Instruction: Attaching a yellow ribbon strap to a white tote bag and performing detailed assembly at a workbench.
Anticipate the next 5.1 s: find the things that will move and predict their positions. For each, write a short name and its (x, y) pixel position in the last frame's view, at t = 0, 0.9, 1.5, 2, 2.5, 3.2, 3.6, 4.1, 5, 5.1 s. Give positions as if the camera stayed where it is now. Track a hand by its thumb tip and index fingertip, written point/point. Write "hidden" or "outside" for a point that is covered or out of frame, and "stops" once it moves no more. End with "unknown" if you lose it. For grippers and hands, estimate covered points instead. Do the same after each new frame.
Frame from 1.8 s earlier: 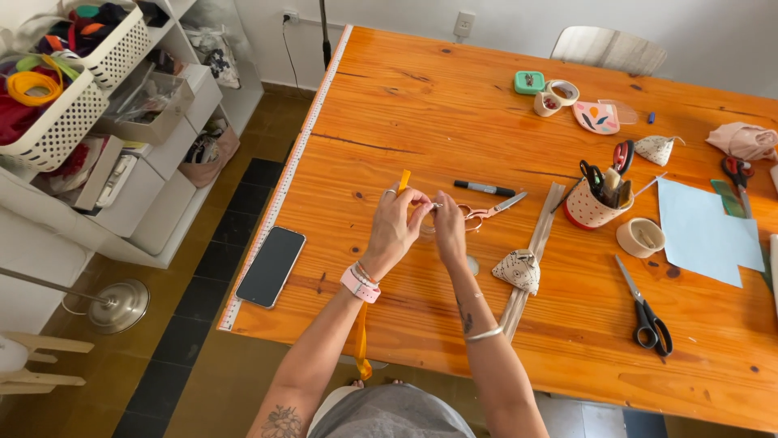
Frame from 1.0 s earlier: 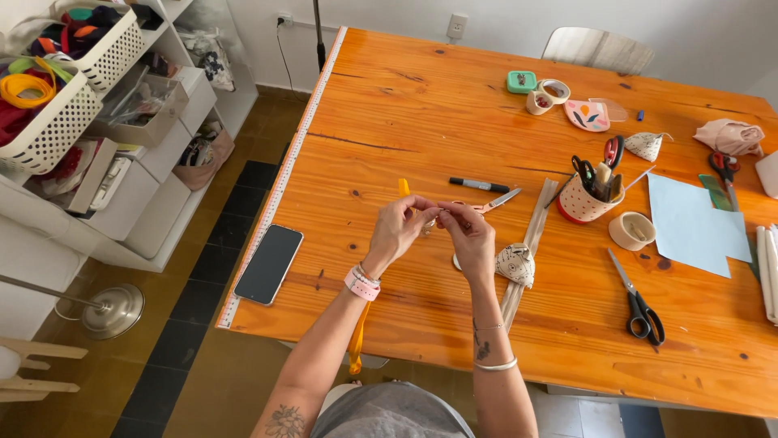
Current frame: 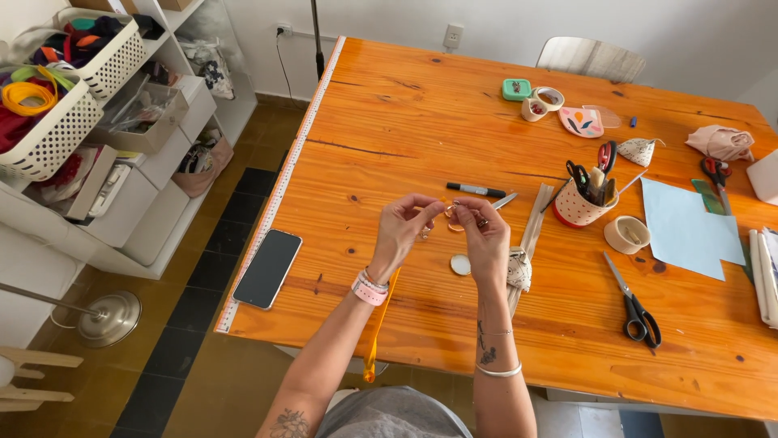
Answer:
yellow ribbon strap: (378, 322) (400, 302) (401, 301) (406, 306) (402, 326) (420, 322) (416, 334) (427, 323) (481, 307) (496, 311)
left hand: (442, 206)/(441, 201) (453, 208)/(452, 204) (449, 208)/(449, 204) (457, 215)/(456, 211) (470, 225)/(470, 223) (482, 239)/(481, 238) (495, 250)/(490, 249) (499, 254)/(497, 252) (470, 188)/(474, 188) (456, 184)/(460, 182)
right hand: (458, 208)/(454, 200) (454, 208)/(454, 203) (454, 211)/(449, 211) (462, 215)/(475, 219) (470, 230)/(480, 223) (485, 243)/(496, 238) (494, 252)/(510, 248) (494, 254)/(512, 254) (498, 252)/(509, 238) (503, 248)/(509, 236)

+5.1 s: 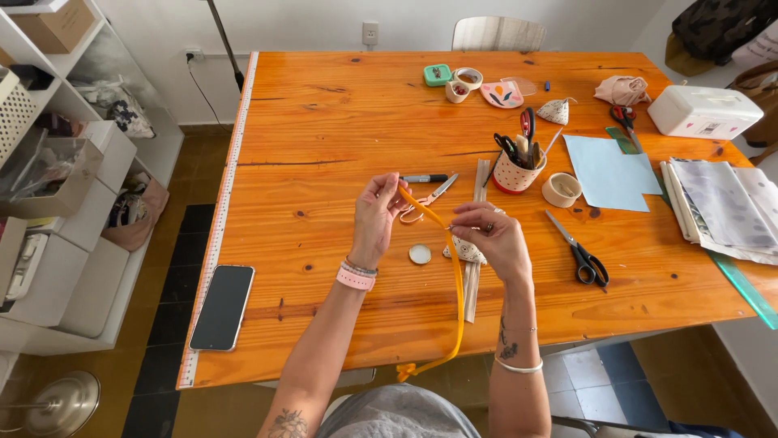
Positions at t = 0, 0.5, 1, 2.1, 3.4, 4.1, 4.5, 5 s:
yellow ribbon strap: (459, 292) (469, 302) (440, 308) (335, 280) (434, 301) (397, 305) (408, 304) (402, 299)
small clear glass jar: (372, 225) (372, 225) (372, 225) (372, 225) (372, 225) (399, 216) (405, 217) (395, 231)
left hand: (395, 179)/(399, 176) (454, 236)/(452, 224) (454, 217)/(454, 245) (359, 192)/(368, 205) (387, 199)/(389, 196) (383, 203)/(384, 206) (373, 215)/(380, 206) (377, 216)/(386, 193)
right hand: (452, 230)/(454, 218) (449, 210)/(447, 202) (453, 206)/(444, 201) (565, 168)/(551, 169) (417, 187)/(407, 190) (395, 216)/(400, 202) (400, 234)/(401, 201) (383, 253)/(399, 225)

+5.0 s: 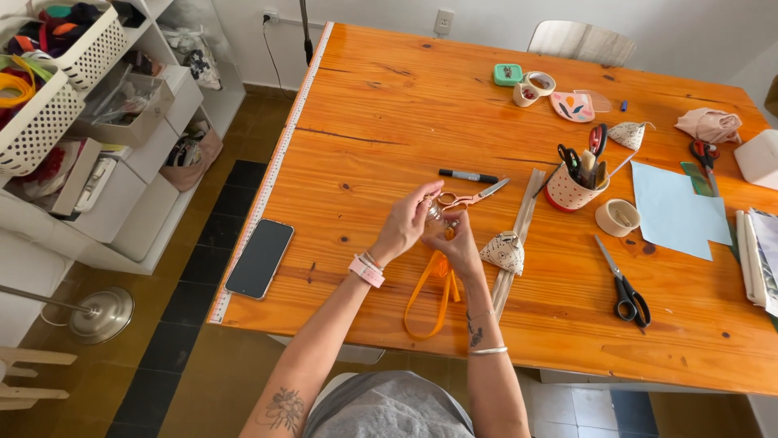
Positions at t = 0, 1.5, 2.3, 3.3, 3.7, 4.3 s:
yellow ribbon strap: (432, 292) (438, 279) (408, 277) (399, 263) (394, 263) (394, 313)
small clear glass jar: (439, 224) (425, 216) stops
left hand: (427, 205)/(440, 183) (444, 229)/(447, 231) (481, 299)/(479, 296) (462, 269)/(461, 269) (457, 259)/(463, 265) (442, 246)/(447, 237)
right hand: (422, 243)/(444, 220) (466, 215)/(467, 190) (482, 281)/(481, 276) (466, 262)/(467, 263) (485, 246)/(481, 246) (447, 252)/(449, 239)

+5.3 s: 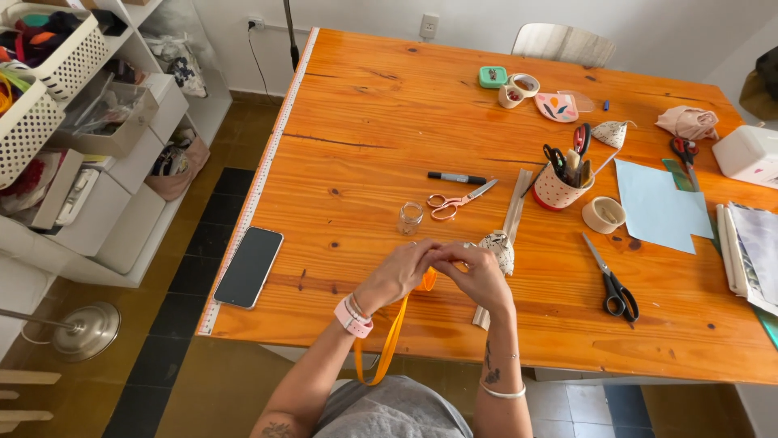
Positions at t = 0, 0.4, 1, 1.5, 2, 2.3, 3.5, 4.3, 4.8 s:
yellow ribbon strap: (394, 331) (401, 327) (402, 327) (403, 322) (403, 326) (403, 326) (405, 318) stops
left hand: (442, 252)/(444, 251) (442, 248)/(440, 247) (443, 243)/(439, 241) (439, 240)/(435, 242) (443, 246)/(444, 242) (440, 248)/(436, 245) (425, 233)/(428, 232) (453, 245)/(466, 234) (454, 238)/(462, 241)
right hand: (433, 262)/(434, 259) (452, 251)/(451, 249) (449, 249)/(446, 233) (446, 244)/(445, 239) (443, 244)/(441, 241) (447, 244)/(442, 243) (444, 249)/(446, 244) (460, 238)/(458, 236) (469, 238)/(463, 227)

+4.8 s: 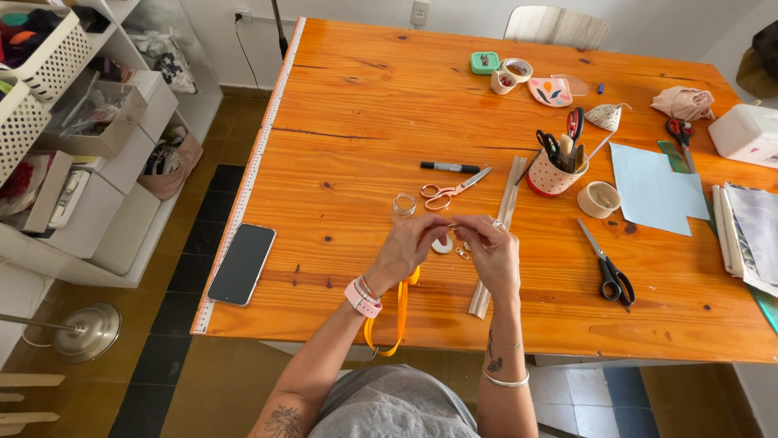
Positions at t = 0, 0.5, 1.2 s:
left hand: (446, 229)/(455, 231) (440, 227)/(443, 230) (439, 231)/(439, 233)
right hand: (462, 228)/(455, 217) (462, 253)/(458, 246) (450, 230)/(446, 222)

